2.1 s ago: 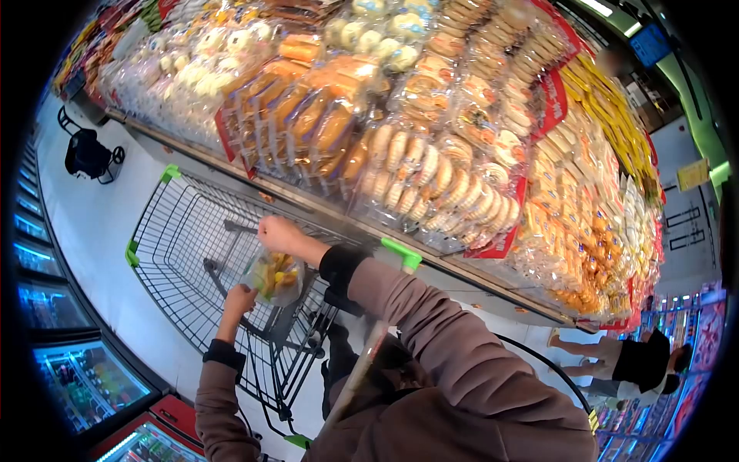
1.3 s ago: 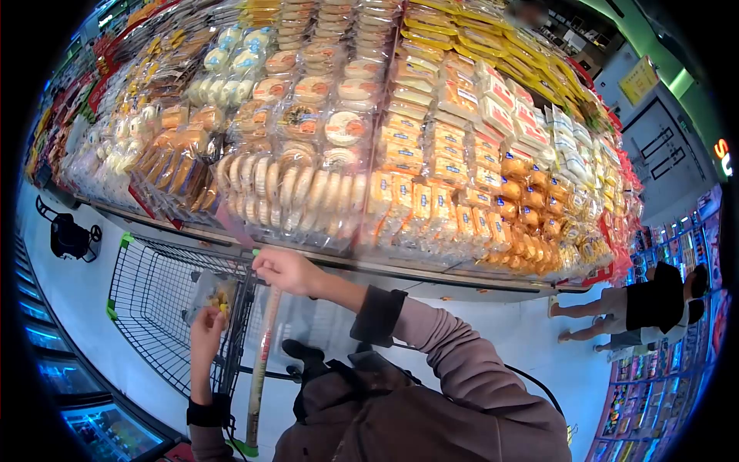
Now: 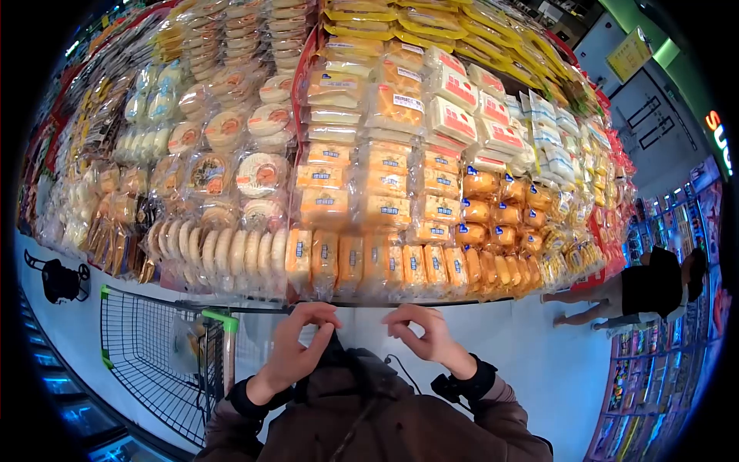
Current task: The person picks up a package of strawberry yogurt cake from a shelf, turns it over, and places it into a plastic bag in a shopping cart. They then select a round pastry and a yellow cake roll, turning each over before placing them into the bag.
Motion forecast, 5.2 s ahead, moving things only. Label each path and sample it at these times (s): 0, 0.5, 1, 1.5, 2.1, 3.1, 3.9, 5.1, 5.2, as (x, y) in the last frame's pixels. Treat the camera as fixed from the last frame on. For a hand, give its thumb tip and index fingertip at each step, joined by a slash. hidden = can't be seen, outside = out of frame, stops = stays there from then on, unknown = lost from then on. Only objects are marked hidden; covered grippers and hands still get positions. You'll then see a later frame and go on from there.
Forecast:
strawberry yogurt cake package: (503, 136) (503, 136) (503, 136) (503, 136) (514, 184) (487, 243) (478, 236) (472, 231) (474, 229)
left hand: (328, 328)/(329, 311) (362, 289)/(364, 269) (418, 287)/(425, 266) (452, 290)/(455, 268) (478, 253)/(473, 227) (472, 265)/(455, 234) (459, 252)/(448, 229) (449, 245)/(436, 219) (445, 241)/(434, 219)
right hand: (395, 325)/(385, 319) (483, 212)/(478, 199) (508, 156)/(505, 124) (506, 153)/(503, 123) (525, 192)/(523, 167) (513, 234)/(492, 206) (508, 220)/(486, 208) (505, 211)/(483, 212) (511, 207)/(489, 214)

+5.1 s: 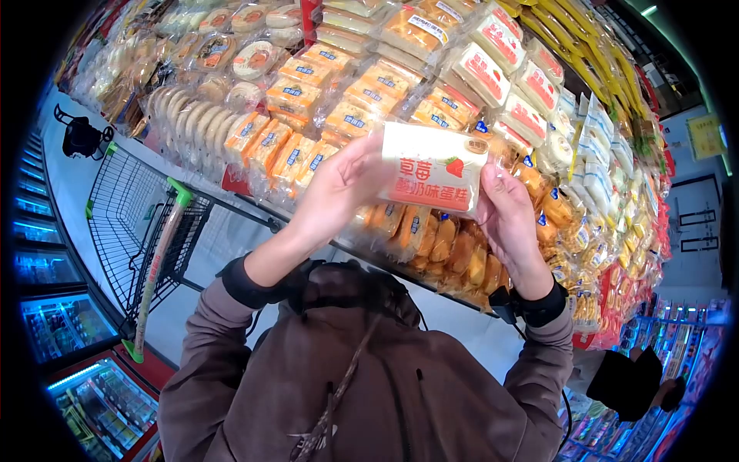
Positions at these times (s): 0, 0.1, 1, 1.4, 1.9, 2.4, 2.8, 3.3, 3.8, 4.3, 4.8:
strawberry yogurt cake package: (431, 169) (432, 166) (394, 175) (316, 137) (299, 109) (293, 96) (284, 88) (289, 81) (296, 75) (307, 70) (310, 69)
left hand: (387, 168)/(390, 137) (383, 161)/(388, 136) (361, 185)/(359, 143) (284, 150)/(291, 121) (276, 114)/(282, 93) (270, 98)/(284, 82) (259, 96)/(274, 78) (264, 88)/(279, 69) (272, 82)/(287, 60) (264, 80)/(282, 60) (271, 82)/(284, 57)
right hand: (490, 165)/(461, 158) (497, 159)/(463, 157) (466, 151)/(426, 151) (496, 105)/(504, 76) (479, 79)/(481, 48) (477, 75)/(487, 43) (416, 42)/(406, 13) (402, 21)/(415, 1) (362, 65)/(367, 69) (371, 69)/(376, 75) (371, 72)/(375, 76)

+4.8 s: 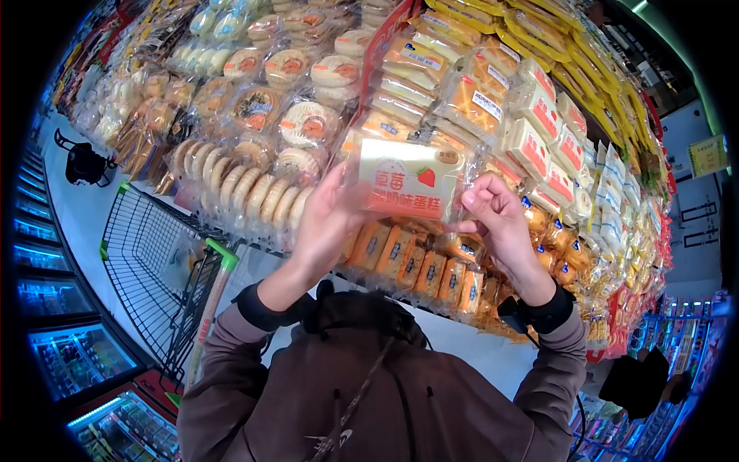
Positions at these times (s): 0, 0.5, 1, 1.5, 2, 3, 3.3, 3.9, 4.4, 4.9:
strawberry yogurt cake package: (408, 180) (408, 180) (401, 182) (387, 188) (342, 204) (287, 375) (277, 403) (171, 400) (116, 352) (116, 326)
left hand: (370, 194)/(372, 156) (366, 198)/(370, 158) (349, 181)/(349, 171) (324, 179)/(334, 177) (277, 205)/(293, 195) (244, 374)/(252, 367) (241, 414)/(246, 407) (175, 419)/(161, 394) (114, 357)/(114, 346) (111, 329)/(116, 322)
right hand: (469, 193)/(469, 194) (465, 195)/(468, 196) (459, 197)/(462, 199) (449, 201)/(451, 201) (408, 210)/(412, 214) (335, 385)/(336, 348) (303, 401)/(295, 369) (175, 401)/(168, 381) (128, 321)/(130, 312) (140, 256)/(143, 255)

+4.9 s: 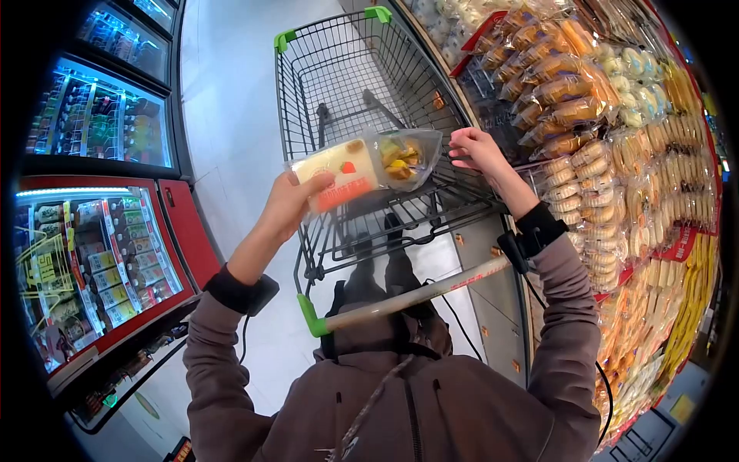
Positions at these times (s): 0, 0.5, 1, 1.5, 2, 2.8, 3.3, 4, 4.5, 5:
strawberry yogurt cake package: (336, 176) (371, 160) (382, 152) (387, 149) (389, 152) (389, 175) (444, 240) (552, 345) (574, 353) (579, 350)
left hand: (328, 175)/(329, 167) (341, 136)/(357, 148) (356, 129)/(370, 143) (363, 125)/(375, 139) (366, 128)/(377, 143) (383, 171)/(385, 160) (435, 244)/(439, 215) (538, 356)/(547, 319) (555, 344)/(562, 327) (561, 335)/(561, 330)
right hand: (455, 138)/(453, 138) (435, 141)/(436, 121) (429, 129)/(429, 129) (428, 118)/(428, 122) (428, 120)/(427, 123) (434, 128)/(434, 134) (479, 232)/(468, 208) (556, 362)/(567, 329) (586, 373)/(594, 346) (590, 367)/(596, 342)

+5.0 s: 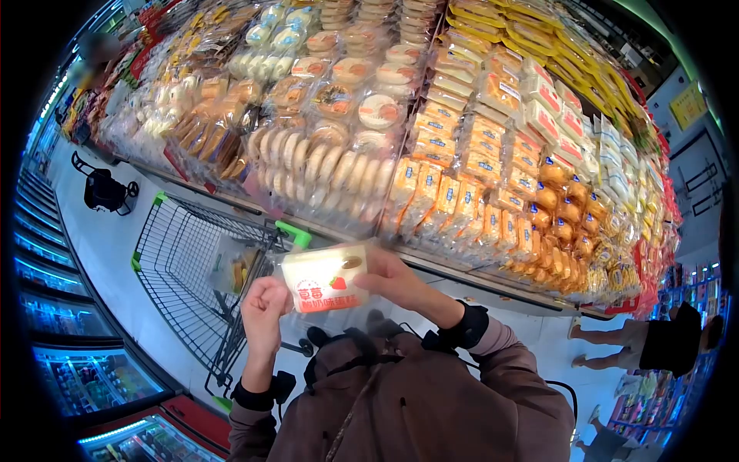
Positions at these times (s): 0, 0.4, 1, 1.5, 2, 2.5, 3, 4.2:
strawberry yogurt cake package: (327, 278) (320, 281) (281, 285) (281, 279) (283, 276) (283, 274) (292, 272) (203, 251)
left hand: (280, 290)/(281, 286) (274, 293)/(278, 290) (252, 300)/(255, 296) (252, 296)/(253, 292) (252, 293)/(254, 288) (254, 291)/(256, 286) (263, 289)/(265, 283) (210, 260)/(203, 261)
right hand: (354, 279)/(337, 252) (347, 279)/(331, 252) (319, 261)/(301, 261) (322, 246)/(300, 250) (322, 242)/(301, 243) (322, 239)/(299, 244) (328, 235)/(305, 240) (232, 246)/(239, 243)

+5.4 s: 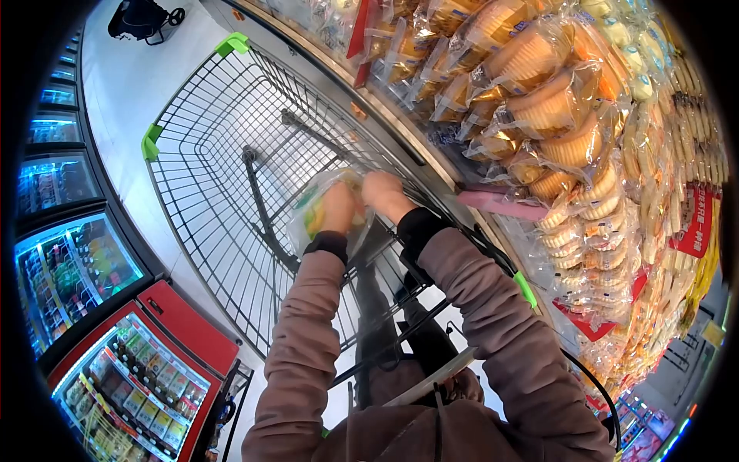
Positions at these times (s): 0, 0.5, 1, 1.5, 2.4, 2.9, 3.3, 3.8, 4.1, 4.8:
strawberry yogurt cake package: (343, 193) (346, 194) (348, 195) (348, 191) (368, 219) (368, 219) hidden hidden hidden hidden
clear plastic bag of snacks: (331, 213) (337, 211) (340, 211) (341, 213) (399, 293) (430, 356) stops
wire shopping cart with green corners: (298, 211) (298, 211) (298, 211) (298, 211) (298, 211) (313, 240) (314, 245) (323, 271) (331, 288) (362, 307)
left hand: (356, 199)/(354, 198) (353, 184)/(340, 178) (344, 185)/(341, 186) (359, 206)/(334, 194) (369, 267)/(341, 254) (378, 421)/(364, 413) (366, 418)/(358, 414) (376, 435)/(368, 430) (387, 443)/(378, 438) (417, 444)/(407, 440)
right hand: (368, 190)/(371, 189) (372, 192)/(374, 191) (372, 198)/(375, 199) (372, 197)/(375, 194) (476, 303)/(478, 281) (491, 345)/(501, 324) (486, 345)/(493, 329) (492, 372)/(498, 360) (493, 382)/(500, 372) (513, 384)/(516, 376)

